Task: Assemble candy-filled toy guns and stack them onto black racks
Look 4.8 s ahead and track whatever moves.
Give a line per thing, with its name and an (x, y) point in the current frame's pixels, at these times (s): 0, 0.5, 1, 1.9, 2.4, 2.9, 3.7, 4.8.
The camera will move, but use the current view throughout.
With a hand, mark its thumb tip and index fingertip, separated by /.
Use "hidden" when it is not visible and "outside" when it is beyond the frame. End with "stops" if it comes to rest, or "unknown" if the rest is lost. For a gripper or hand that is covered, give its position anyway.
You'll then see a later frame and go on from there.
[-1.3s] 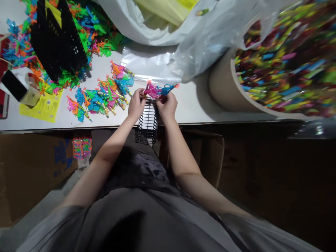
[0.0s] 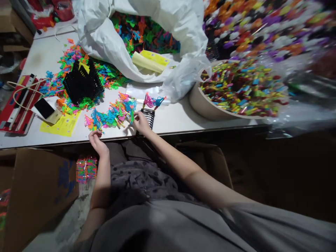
black plastic rack: (148, 119) (148, 119) (148, 119) (148, 119) (155, 129) (155, 129) stops
blue toy gun: (97, 133) (124, 126) (128, 133) (147, 109) (151, 109) (150, 108) hidden hidden
green toy gun: (132, 116) (174, 112) (160, 107) (158, 106) (158, 107) (157, 106) hidden hidden
left hand: (95, 134)/(96, 133) (129, 133)/(125, 133) (129, 136)/(128, 138) (148, 113)/(147, 113) (146, 113)/(144, 115) (145, 113)/(144, 113) (146, 117)/(143, 119) (150, 122)/(147, 124)
right hand: (133, 119)/(132, 117) (163, 116)/(166, 115) (158, 111)/(161, 111) (156, 112)/(159, 113) (156, 112)/(159, 113) (155, 112)/(158, 113) (153, 115)/(155, 114) (157, 120)/(157, 119)

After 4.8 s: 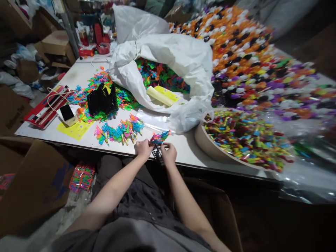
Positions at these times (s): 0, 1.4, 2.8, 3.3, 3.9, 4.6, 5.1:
black plastic rack: (158, 153) (164, 156) (154, 159) (156, 159) (157, 153) (154, 150) (154, 150)
blue toy gun: hidden hidden hidden hidden hidden (111, 132) (111, 143)
left hand: (153, 144)/(150, 145) (154, 147)/(150, 144) (155, 142)/(151, 138) (151, 145)/(149, 142) (152, 145)/(151, 141) (116, 141)/(113, 132) (118, 152)/(112, 147)
right hand: (160, 144)/(160, 144) (153, 148)/(154, 150) (162, 142)/(164, 141) (159, 144)/(161, 143) (158, 143)/(162, 142) (131, 137)/(133, 131) (131, 143)/(131, 141)

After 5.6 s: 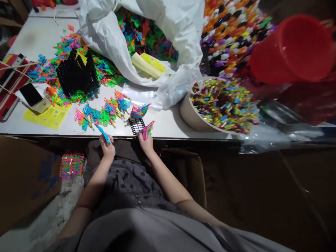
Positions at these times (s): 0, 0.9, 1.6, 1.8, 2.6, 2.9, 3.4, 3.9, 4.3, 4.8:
black plastic rack: (138, 128) (138, 128) (138, 128) (138, 128) (143, 134) (149, 131) (159, 136) (160, 136) (158, 138) (157, 139)
blue toy gun: (103, 134) hidden (134, 118) (136, 117) (138, 117) (142, 118) hidden hidden hidden hidden
pink toy gun: (148, 130) (155, 115) (143, 115) (144, 114) (146, 113) (150, 112) hidden hidden hidden hidden
right hand: (141, 132)/(139, 133) (145, 117)/(149, 118) (141, 119)/(145, 117) (142, 119)/(145, 117) (141, 116)/(145, 117) (146, 118)/(148, 118) (143, 128)/(144, 130) (143, 128)/(144, 130) (140, 125)/(141, 128) (142, 128)/(143, 131)

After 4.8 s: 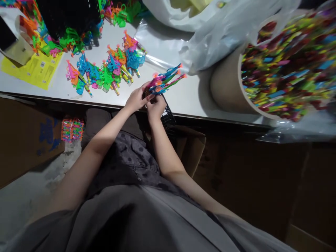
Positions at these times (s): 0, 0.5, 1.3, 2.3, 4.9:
black plastic rack: (165, 113) (162, 115) (150, 112) (159, 111) (147, 98)
left hand: (153, 96)/(154, 81) (153, 96)/(152, 81) (147, 91)/(146, 82) (152, 96)/(146, 90) (29, 148)/(65, 156)
right hand: (148, 96)/(150, 100) (149, 97)/(148, 101) (165, 83)/(170, 79) (147, 100)/(147, 101) (111, 95)/(112, 91)

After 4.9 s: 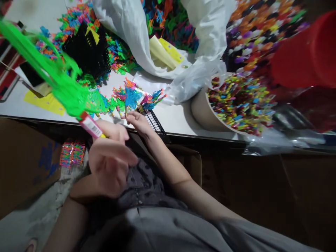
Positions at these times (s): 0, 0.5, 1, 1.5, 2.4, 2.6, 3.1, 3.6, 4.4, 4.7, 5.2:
black plastic rack: (153, 121) (153, 121) (153, 121) (153, 121) (151, 123) (150, 123) (148, 123) (147, 124) stops
green toy gun: (66, 84) (127, 125) (136, 121) (141, 104) (144, 104) (144, 104) (144, 105) (145, 105) (146, 106) stops
blue toy gun: (130, 102) (159, 123) (160, 104) (161, 105) (163, 103) (163, 104) (161, 105) stops
left hand: (114, 143)/(125, 154) (124, 133)/(118, 131) (138, 130)/(131, 128) (140, 108)/(137, 108) (141, 108)/(139, 108) stops
right hand: (126, 117)/(125, 114) (155, 123)/(158, 122) (152, 108)/(156, 109) (152, 108)/(155, 109) (151, 108)/(154, 108) (152, 108)/(154, 109) stops

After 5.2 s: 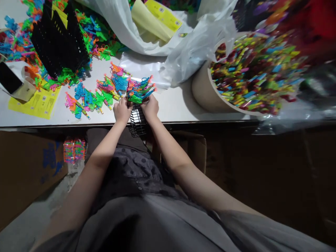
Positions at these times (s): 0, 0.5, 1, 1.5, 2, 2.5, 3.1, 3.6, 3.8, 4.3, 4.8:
black plastic rack: (138, 120) (138, 120) (138, 120) (137, 113) stops
blue toy gun: hidden hidden hidden hidden (78, 106) (64, 112) (56, 125) (94, 111) (106, 109) (128, 100) (132, 98)
green toy gun: hidden hidden hidden (104, 102) (104, 102) (107, 101) (134, 125) (156, 96) (153, 96) (145, 94) (146, 93)
left hand: (130, 104)/(129, 102) (131, 104)/(129, 103) (132, 104)/(130, 102) (129, 131)/(126, 119) (90, 118)/(87, 113) (69, 120)/(69, 117) (71, 124)/(67, 126) (97, 116)/(93, 114) (107, 111)/(103, 109) (130, 101)/(128, 100) (129, 103)/(128, 99)
right hand: (141, 102)/(144, 101) (143, 102)/(145, 102) (141, 103)/(145, 102) (141, 101)/(144, 99) (104, 113)/(105, 108) (112, 112)/(111, 107) (126, 131)/(128, 126) (145, 100)/(147, 99) (143, 101)/(146, 99) (142, 99)/(146, 99) (144, 98)/(146, 96)

